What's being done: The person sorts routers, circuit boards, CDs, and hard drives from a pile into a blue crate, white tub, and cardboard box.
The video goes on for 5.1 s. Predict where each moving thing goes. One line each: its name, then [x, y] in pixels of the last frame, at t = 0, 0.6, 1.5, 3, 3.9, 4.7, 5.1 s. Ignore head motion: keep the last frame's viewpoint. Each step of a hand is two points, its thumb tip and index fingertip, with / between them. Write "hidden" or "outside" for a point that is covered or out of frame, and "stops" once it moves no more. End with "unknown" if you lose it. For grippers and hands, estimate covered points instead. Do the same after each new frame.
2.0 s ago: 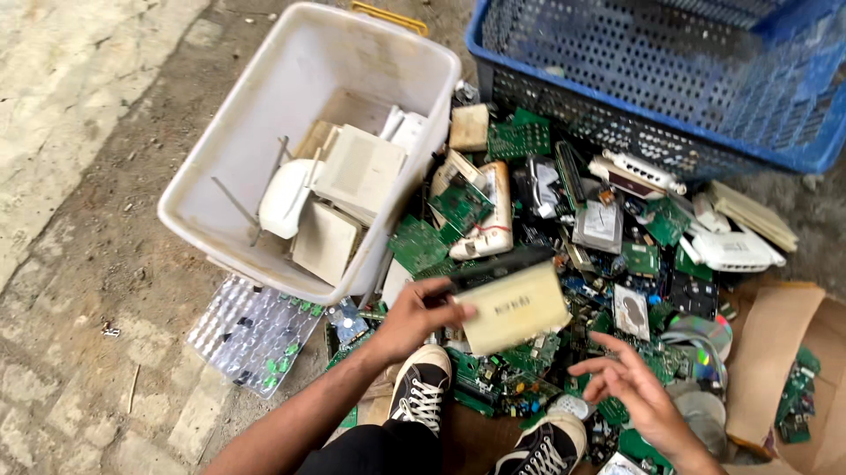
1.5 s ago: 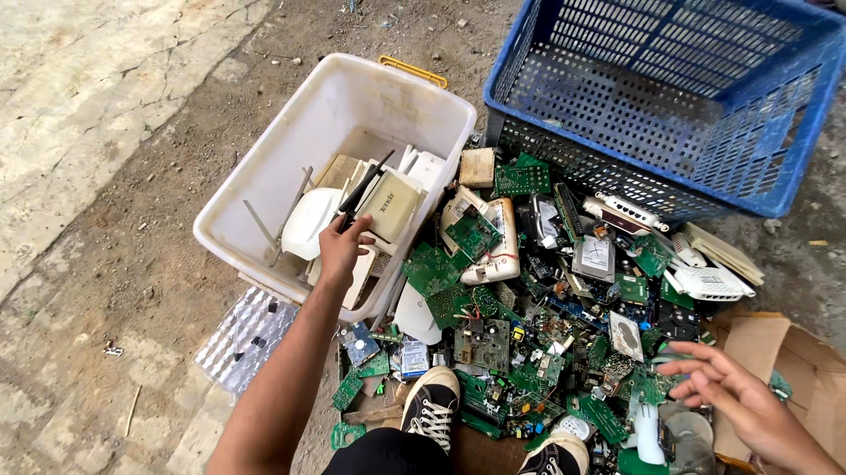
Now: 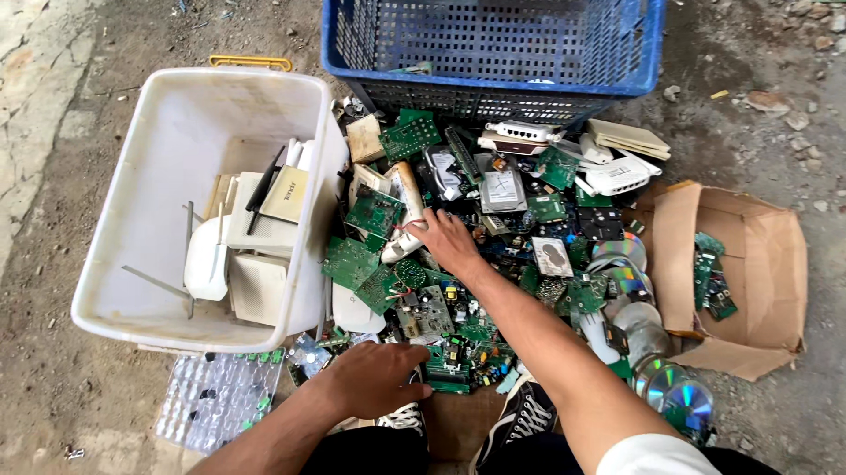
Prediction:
large rust-stained white router: [407, 211] [411, 235] [523, 317] [489, 292] [400, 246] [253, 194] [253, 183]
left hand: [429, 390]/[417, 370] [425, 399]/[416, 371] [482, 404]/[458, 354] [407, 296]/[430, 288] [320, 297]/[338, 263] [211, 228]/[205, 226] [228, 232]/[218, 223]
right hand: [443, 234]/[410, 224] [442, 236]/[417, 232] [641, 308]/[618, 295] [581, 318]/[558, 318] [610, 285]/[571, 273] [567, 282]/[545, 278] [568, 294]/[546, 282]

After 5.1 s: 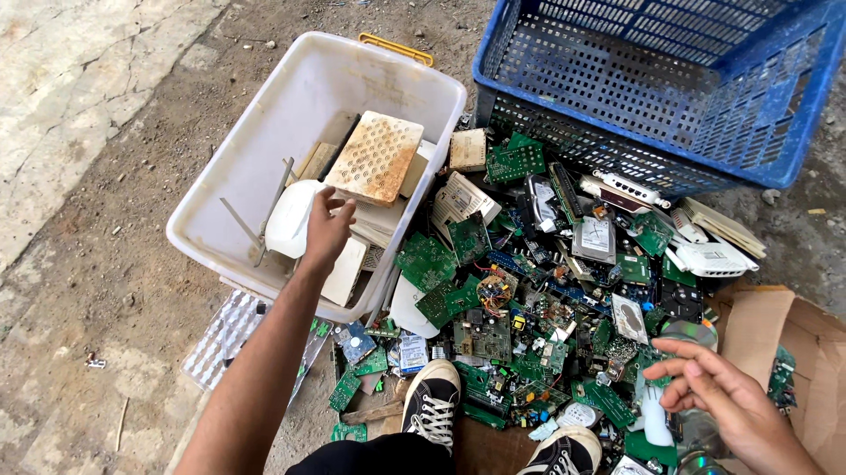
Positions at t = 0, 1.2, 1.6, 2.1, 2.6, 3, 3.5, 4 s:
large square grey-green circuit board: [482, 338] [482, 338] [482, 338] [484, 342] [510, 352] [598, 360] [646, 374] [641, 360]
left hand: [351, 200]/[338, 189] outside/[532, 437] [494, 436]/[477, 396] [477, 398]/[467, 366] [488, 400]/[474, 365] [576, 425]/[521, 398] [636, 444]/[607, 424] [615, 396]/[599, 386]
right hand: [689, 366]/[656, 347] [678, 431]/[660, 400] [603, 433]/[597, 423] [506, 371]/[513, 359] [532, 363]/[527, 372] [660, 410]/[645, 419] [688, 433]/[674, 446] [680, 425]/[666, 424]

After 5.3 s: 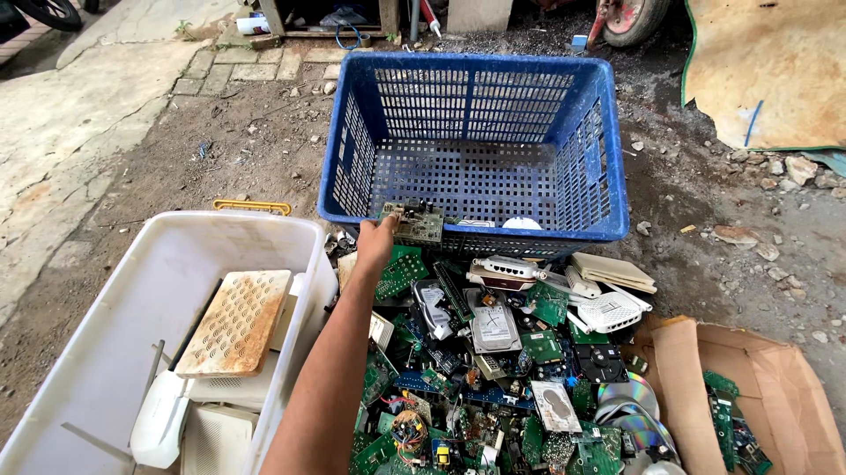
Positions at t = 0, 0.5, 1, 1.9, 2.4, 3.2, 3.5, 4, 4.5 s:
large square grey-green circuit board: [412, 222] [414, 217] [446, 221] hidden hidden hidden hidden hidden hidden
small green circuit board with yellow transformer: hidden hidden hidden hidden hidden [526, 444] [527, 453] outside outside
left hand: [396, 216]/[384, 226] [383, 203]/[368, 217] [404, 336]/[404, 340] outside outside outside outside outside outside

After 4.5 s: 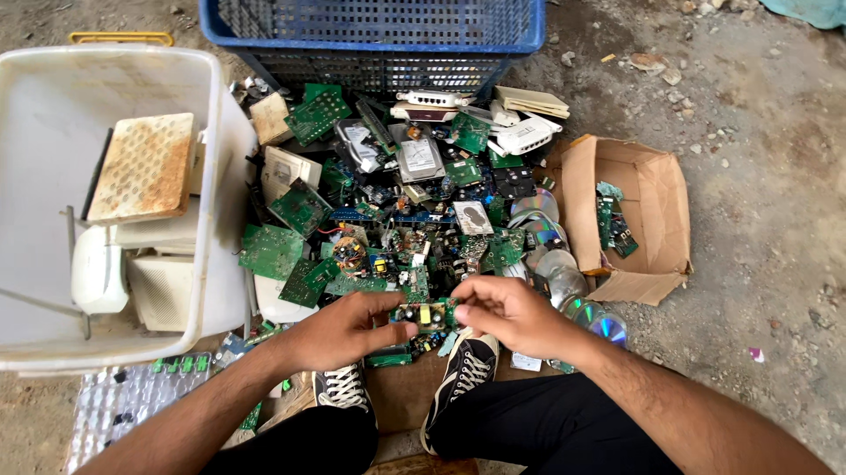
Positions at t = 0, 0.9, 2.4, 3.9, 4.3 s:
small green circuit board with yellow transformer: [428, 315] [608, 220] stops
dark circuit board with black connectors: hidden hidden hidden [426, 253] [397, 261]
left hand: [409, 325]/[411, 330] [368, 298]/[374, 299] [380, 313]/[374, 310] [402, 282]/[399, 306] [383, 277]/[363, 318]
right hand: [461, 312]/[449, 315] [627, 241]/[622, 242] [443, 267]/[444, 248] [466, 238]/[443, 284] [460, 271]/[449, 271]

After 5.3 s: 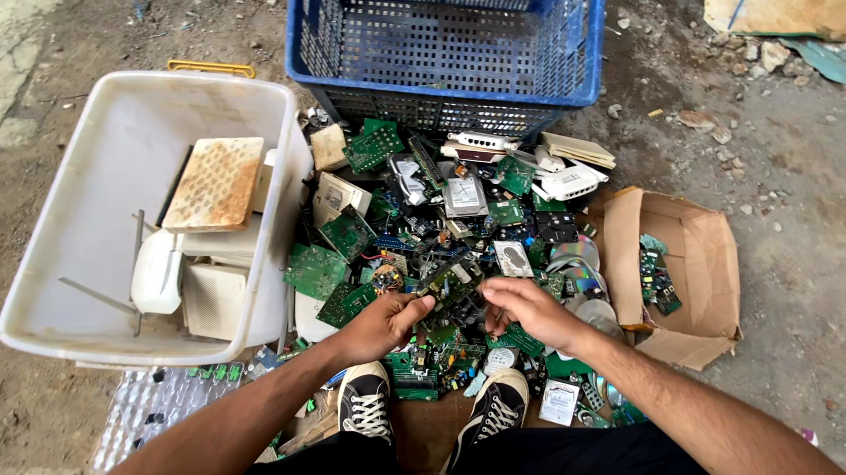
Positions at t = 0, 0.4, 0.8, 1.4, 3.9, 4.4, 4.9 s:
dark circuit board with black connectors: [449, 286] [452, 296] [579, 253] [656, 296] stops
left hand: [433, 302]/[424, 337] [452, 305]/[446, 346] [417, 327]/[417, 323] [371, 316]/[373, 317] unknown
right hand: [488, 296]/[472, 303] [501, 295]/[498, 300] [627, 269]/[621, 264] [698, 314]/[679, 335] [632, 424]/[654, 375] [637, 418]/[670, 394] [657, 385]/[652, 381]

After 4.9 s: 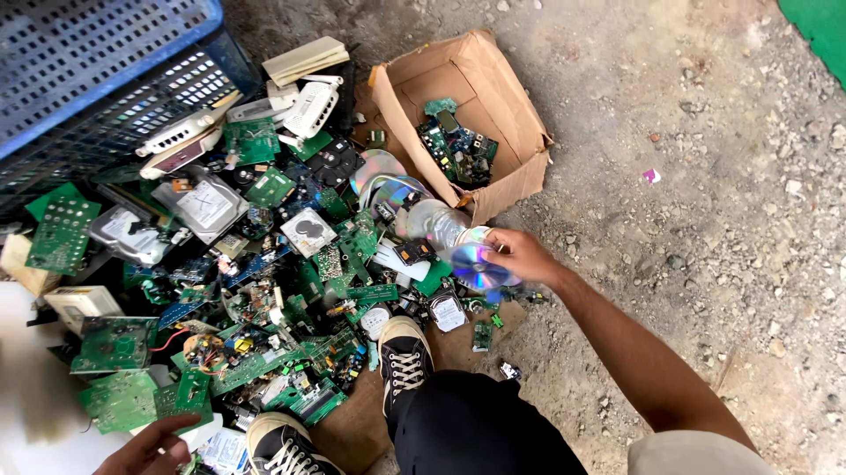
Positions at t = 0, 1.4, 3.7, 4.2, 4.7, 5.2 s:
MATLAB CD in clear sleeve: [481, 265] outside [97, 6] [111, 18] [119, 78] [119, 78]
right hand: [486, 255]/[482, 253] [197, 395]/[203, 404] [160, 25]/[166, 45] [160, 24]/[169, 25] [250, 134]/[242, 125] [377, 337]/[372, 339]

